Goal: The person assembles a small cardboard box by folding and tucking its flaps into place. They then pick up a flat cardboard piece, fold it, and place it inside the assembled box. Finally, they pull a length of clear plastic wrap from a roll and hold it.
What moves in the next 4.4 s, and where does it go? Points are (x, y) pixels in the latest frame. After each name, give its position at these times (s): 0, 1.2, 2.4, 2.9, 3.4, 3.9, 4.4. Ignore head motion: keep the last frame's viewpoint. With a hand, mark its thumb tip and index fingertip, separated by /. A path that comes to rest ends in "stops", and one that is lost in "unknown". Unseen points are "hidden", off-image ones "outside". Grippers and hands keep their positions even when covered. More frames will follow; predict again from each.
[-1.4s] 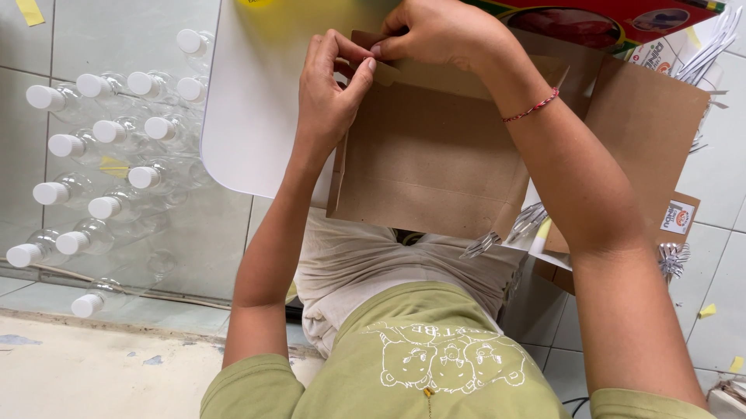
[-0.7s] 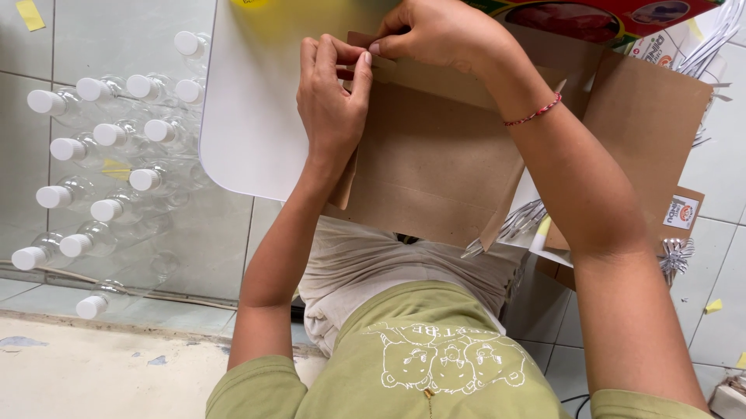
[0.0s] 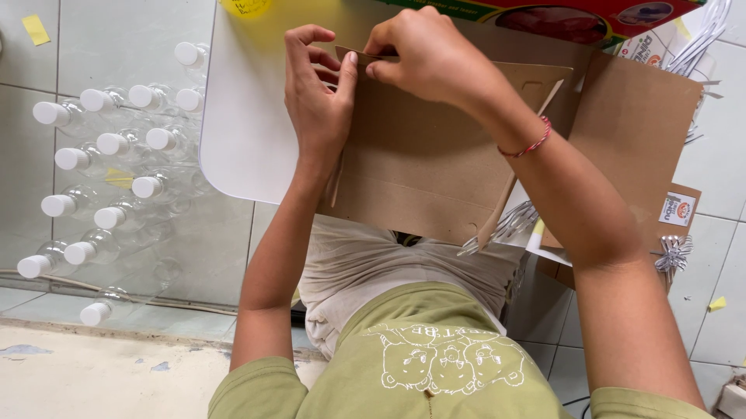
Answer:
brown cardboard box tray: (425, 151) (434, 146) (402, 140) stops
left hand: (352, 59)/(328, 36) (480, 149)/(503, 116) (449, 139)/(487, 96) (455, 140)/(481, 91) (452, 141)/(466, 102) (471, 149)/(505, 107) (467, 150)/(508, 110)
right hand: (381, 70)/(373, 54) (510, 129)/(538, 119) (504, 122)/(517, 111) (536, 135)/(549, 65) (521, 114)/(518, 101) (521, 96)/(525, 85) (518, 97)/(518, 101)

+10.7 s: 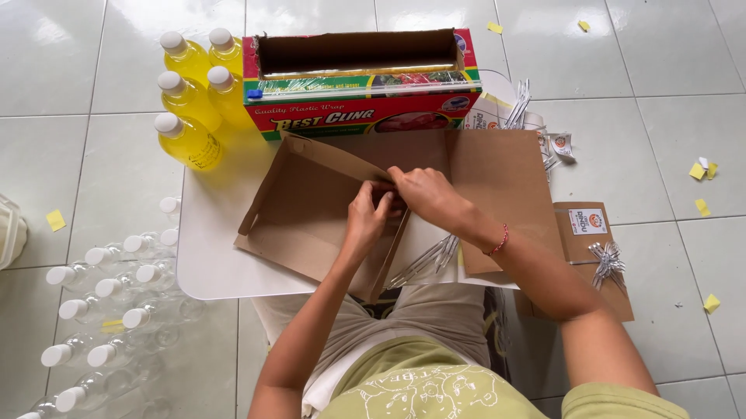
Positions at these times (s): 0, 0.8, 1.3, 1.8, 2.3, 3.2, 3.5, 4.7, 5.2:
brown cardboard box tray: (324, 213) (330, 208) (335, 217) (351, 199) (356, 215) (356, 215) (355, 216) (353, 217) (349, 215)
left hand: (397, 197)/(393, 189) (360, 226)/(363, 215) (278, 189)/(277, 173) (296, 178)/(280, 160) (290, 168)/(289, 160) stops
right hand: (404, 184)/(399, 177) (388, 212)/(386, 187) (366, 252)/(384, 246) (343, 263)/(347, 237) (349, 170)/(336, 140) (307, 163)/(314, 168) stops

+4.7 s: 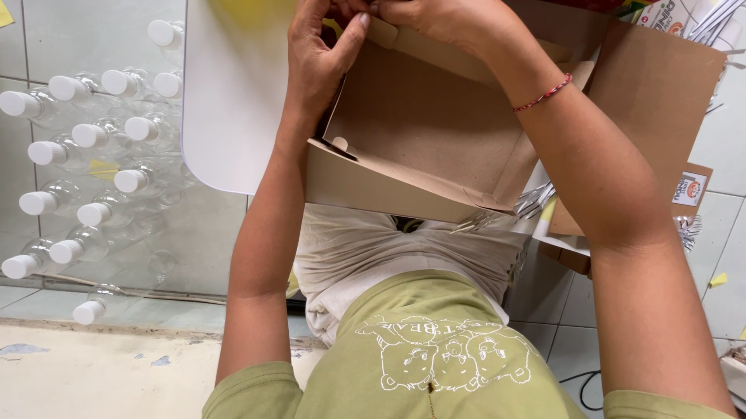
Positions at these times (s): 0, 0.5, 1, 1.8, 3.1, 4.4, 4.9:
brown cardboard box tray: (429, 128) (430, 130) (428, 131) (433, 142) (430, 144) (423, 140) (426, 140)
left hand: (364, 23)/(361, 13) (369, 23)/(366, 12) (367, 26)/(360, 13) (347, 18)/outside (473, 194)/(489, 153) (484, 188)/(525, 136) (486, 189)/(520, 142)

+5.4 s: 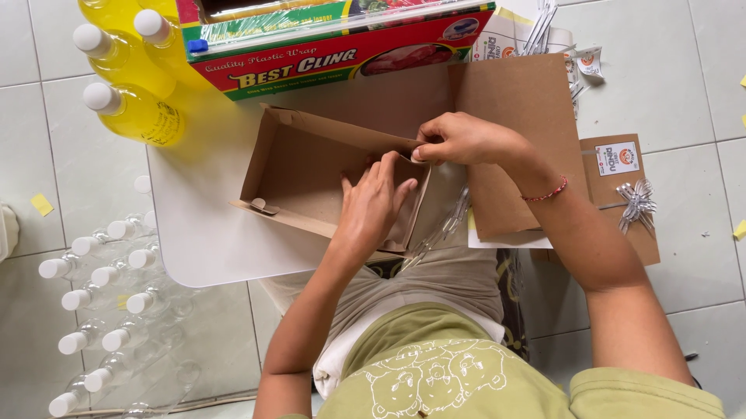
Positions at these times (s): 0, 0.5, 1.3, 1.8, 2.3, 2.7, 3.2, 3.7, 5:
brown cardboard box tray: (330, 183) (330, 180) (329, 181) (326, 184) (339, 190) (345, 202) (346, 200) (332, 201) (288, 211)
flat brown cardboard sheet: (521, 126) (521, 126) (521, 126) (521, 126) (521, 126) (521, 126) (521, 126) (522, 151) (437, 125)
left hand: (413, 185)/(396, 158) (419, 165)/(399, 160) (410, 158)/(399, 152) (400, 164)/(404, 147) (277, 146)/(259, 118) (266, 142)/(280, 155) (247, 142)/(255, 123) (232, 142)/(240, 129) (427, 186)/(409, 137)
right hand: (420, 157)/(430, 160) (422, 159)/(429, 164) (416, 151)/(420, 159) (416, 168)/(421, 160) (385, 108)/(410, 120) (409, 125)/(389, 126) (387, 140)/(383, 103) (471, 193)/(483, 141) (524, 210)/(485, 184)

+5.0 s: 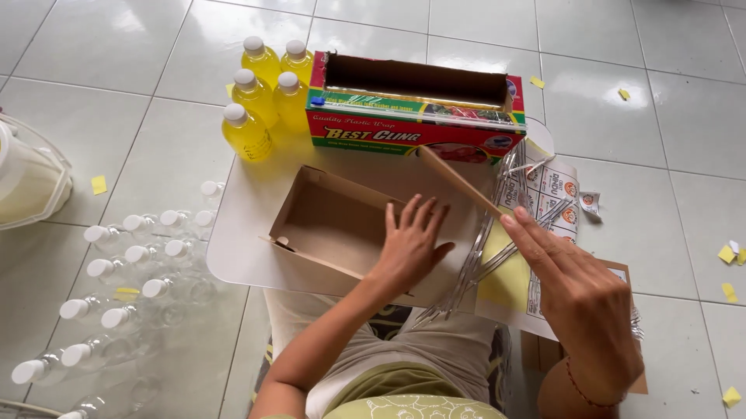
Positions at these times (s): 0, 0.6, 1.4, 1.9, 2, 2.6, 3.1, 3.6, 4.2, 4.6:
brown cardboard box tray: (344, 230) (360, 254) stops
flat brown cardboard sheet: (472, 192) (433, 200) (417, 188) (418, 182) (419, 185) (411, 210) (422, 197) (419, 207) (429, 203) (429, 206)
left hand: (452, 244)/(444, 203) (363, 220)/(375, 200) (319, 173)/(278, 156) (340, 179)/(279, 145) (340, 181)/(286, 148) (312, 184)/(230, 158) (330, 187)/(281, 155) (345, 203)/(311, 151) (329, 208)/(319, 160) (348, 221)/(339, 181)
right hand: (535, 249)/(511, 217) (488, 225)/(468, 223) (518, 192)/(544, 182) (483, 199)/(564, 157) (483, 202)/(580, 168) (479, 236)/(521, 190) (492, 212)/(529, 171) (489, 220)/(546, 169) (538, 251)/(535, 239) (518, 225)/(526, 210)

